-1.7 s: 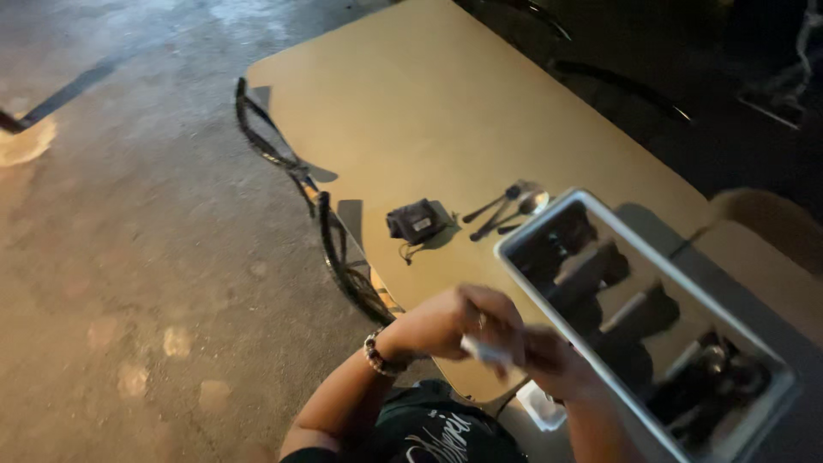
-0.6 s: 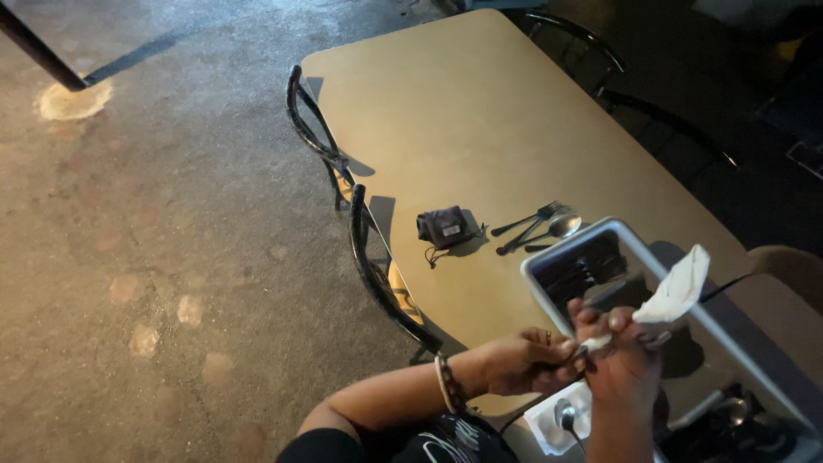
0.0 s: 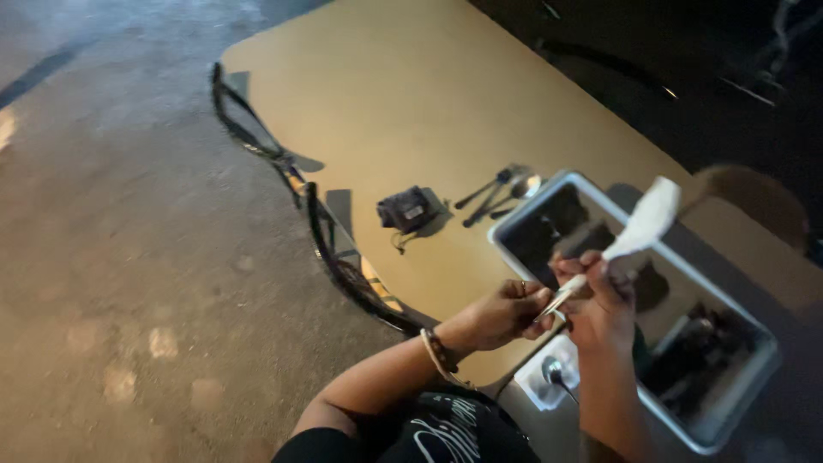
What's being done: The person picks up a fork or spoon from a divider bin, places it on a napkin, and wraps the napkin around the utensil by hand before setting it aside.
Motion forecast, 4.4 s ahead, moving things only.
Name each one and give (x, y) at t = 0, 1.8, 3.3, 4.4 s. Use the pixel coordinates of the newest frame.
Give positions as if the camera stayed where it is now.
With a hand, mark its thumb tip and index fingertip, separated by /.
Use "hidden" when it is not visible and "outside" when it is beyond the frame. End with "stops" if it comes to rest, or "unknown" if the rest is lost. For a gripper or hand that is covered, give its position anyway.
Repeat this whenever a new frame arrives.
napkin-wrapped utensil: (610, 256) (676, 322) outside outside
left hand: (547, 294)/(550, 307) (692, 346)/(652, 336) (777, 423)/(740, 450) (587, 354)/(592, 344)
right hand: (602, 269)/(594, 263) (629, 388)/(620, 380) outside outside

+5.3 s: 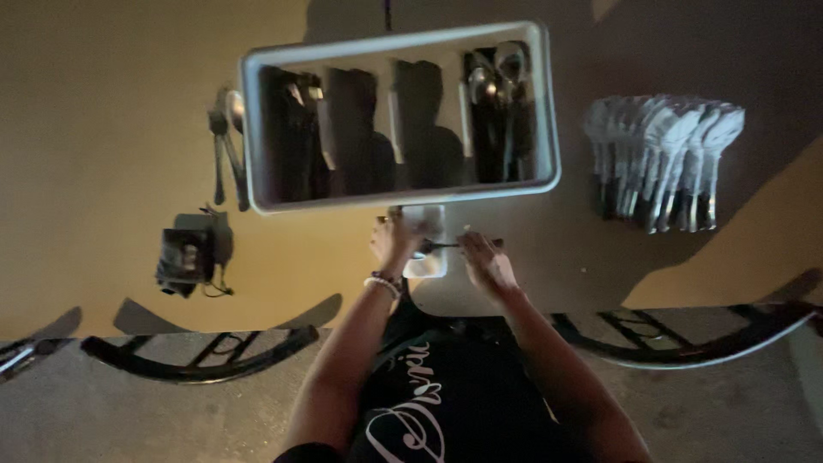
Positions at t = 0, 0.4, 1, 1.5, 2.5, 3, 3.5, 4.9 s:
metal spoon: (455, 246) (447, 257) (485, 250) (486, 273) stops
stack of white napkins: (426, 243) (422, 252) (416, 270) (426, 261) (420, 279) (422, 278) (427, 282) (421, 290)
loose white napkin sheets: hidden hidden hidden hidden hidden (474, 263) (484, 270) (542, 242)
left hand: (434, 228)/(394, 210) (443, 232)/(405, 212) (421, 247)/(389, 235) (411, 245)/(403, 223) (434, 277)/(428, 235) (444, 278)/(420, 236) (443, 276)/(436, 243) (435, 280)/(436, 244)
right hand: (467, 255)/(462, 242) (464, 259)/(461, 255) (509, 253)/(501, 236) (452, 279)/(450, 239) (447, 296)/(449, 254) (479, 262)/(496, 235) (483, 252)/(493, 235) (547, 224)/(545, 220)

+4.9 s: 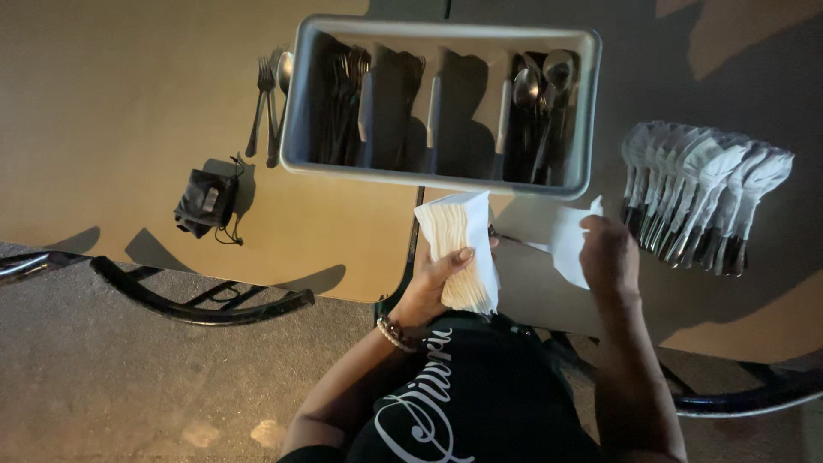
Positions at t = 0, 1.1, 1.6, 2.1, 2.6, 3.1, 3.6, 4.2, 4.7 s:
stack of white napkins: (460, 251) (475, 242) (465, 246) (478, 247) (478, 251) (464, 259) (460, 258) (465, 249) (468, 247)
loose white napkin sheets: (575, 243) (518, 264) (519, 250) (525, 248) (527, 251) (536, 256) (586, 241) (516, 264) (516, 259)
left hand: (468, 252)/(473, 220) (499, 270)/(470, 224) (489, 262)/(469, 227) (501, 271)/(477, 230) (501, 271)/(477, 232) (467, 265)/(464, 235) (469, 261)/(460, 221) (482, 262)/(471, 226) (490, 263)/(464, 226)
right hand: (583, 225)/(582, 221) (516, 249)/(508, 250) (522, 243)/(514, 241) (514, 244)/(516, 237) (521, 240)/(534, 222) (541, 236)/(567, 226) (590, 216)/(591, 211) (491, 263)/(497, 244) (494, 270)/(496, 245)

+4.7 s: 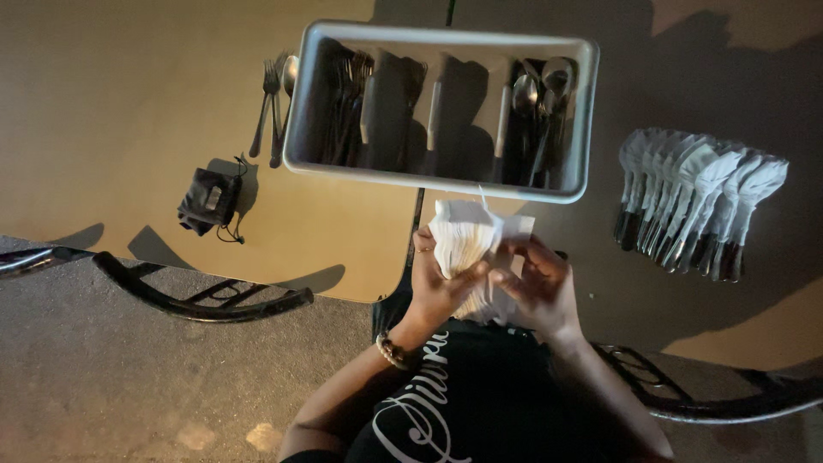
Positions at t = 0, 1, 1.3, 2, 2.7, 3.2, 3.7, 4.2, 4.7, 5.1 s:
stack of white napkins: (465, 251) (457, 257) (443, 257) (444, 238) (438, 233) stops
loose white napkin sheets: (513, 264) (523, 252) (525, 251) (523, 256) (504, 231) (509, 233) (508, 235) (509, 234) (504, 236) (492, 244)
left hand: (487, 267)/(462, 230) (481, 268)/(448, 225) (458, 256)/(441, 223) (453, 231)/(444, 216) (492, 246)/(482, 230) (486, 244)/(486, 232) (484, 242)/(490, 237) (485, 244)/(490, 237) (481, 242)/(474, 219) (480, 273)/(487, 245)
right hand: (491, 274)/(493, 250) (530, 246)/(540, 229) (541, 238)/(553, 222) (521, 244)/(525, 224) (505, 228)/(506, 215) (506, 232)/(510, 218) (508, 234)/(509, 219) (506, 236)/(509, 220) (508, 233)/(505, 215) (495, 238)/(485, 209)

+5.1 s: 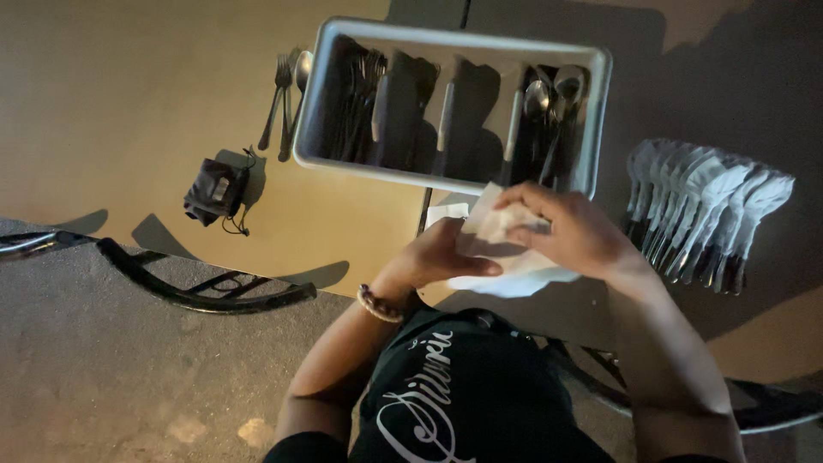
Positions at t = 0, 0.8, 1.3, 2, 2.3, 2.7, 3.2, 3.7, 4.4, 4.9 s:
metal spoon: hidden (518, 236) hidden hidden hidden hidden (412, 258) stops
loose white napkin sheets: (505, 244) (396, 238) (415, 220) (369, 223) (360, 223) (349, 224) (366, 219) (379, 221) (368, 230) (368, 232)
left hand: (491, 273)/(499, 245) (381, 239)/(381, 228) (391, 221)/(386, 223) (364, 219)/(376, 208) (359, 240)/(369, 209) (352, 240)/(362, 210) (369, 229)/(381, 224) (373, 233)/(383, 223) (352, 229)/(378, 240) (353, 222)/(374, 239)
right hand: (510, 239)/(502, 208) (520, 243)/(520, 238) (512, 209)/(513, 204) (389, 257)/(384, 230) (388, 237)/(381, 222) (379, 234)/(375, 222) (387, 221)/(386, 189) (386, 218)/(401, 211) (382, 229)/(386, 226) (374, 224)/(373, 226)

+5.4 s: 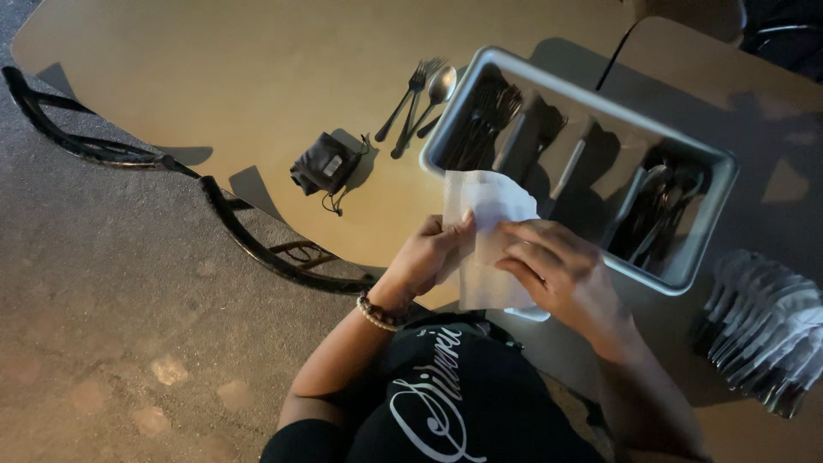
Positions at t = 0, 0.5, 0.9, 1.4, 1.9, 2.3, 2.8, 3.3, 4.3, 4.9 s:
loose white napkin sheets: (490, 239) (487, 236) (487, 239) (499, 258) (484, 285) (502, 261) (527, 231) (524, 233) (520, 230) (502, 234)
left hand: (466, 214)/(469, 241) (461, 214)/(480, 232) (473, 234)/(482, 233) (467, 246)/(462, 254) (441, 264)/(457, 242) (480, 238)/(482, 250) (483, 242)/(501, 257) (492, 249)/(513, 257) (499, 252)/(501, 264) (473, 223)/(479, 230)
right hand: (500, 266)/(507, 252) (506, 257)/(505, 245) (496, 261)/(498, 245) (558, 256)/(536, 217) (516, 266)/(512, 228) (518, 226)/(524, 206) (503, 239)/(516, 228) (522, 229)/(529, 233) (529, 224)/(527, 226) (556, 211)/(548, 211)

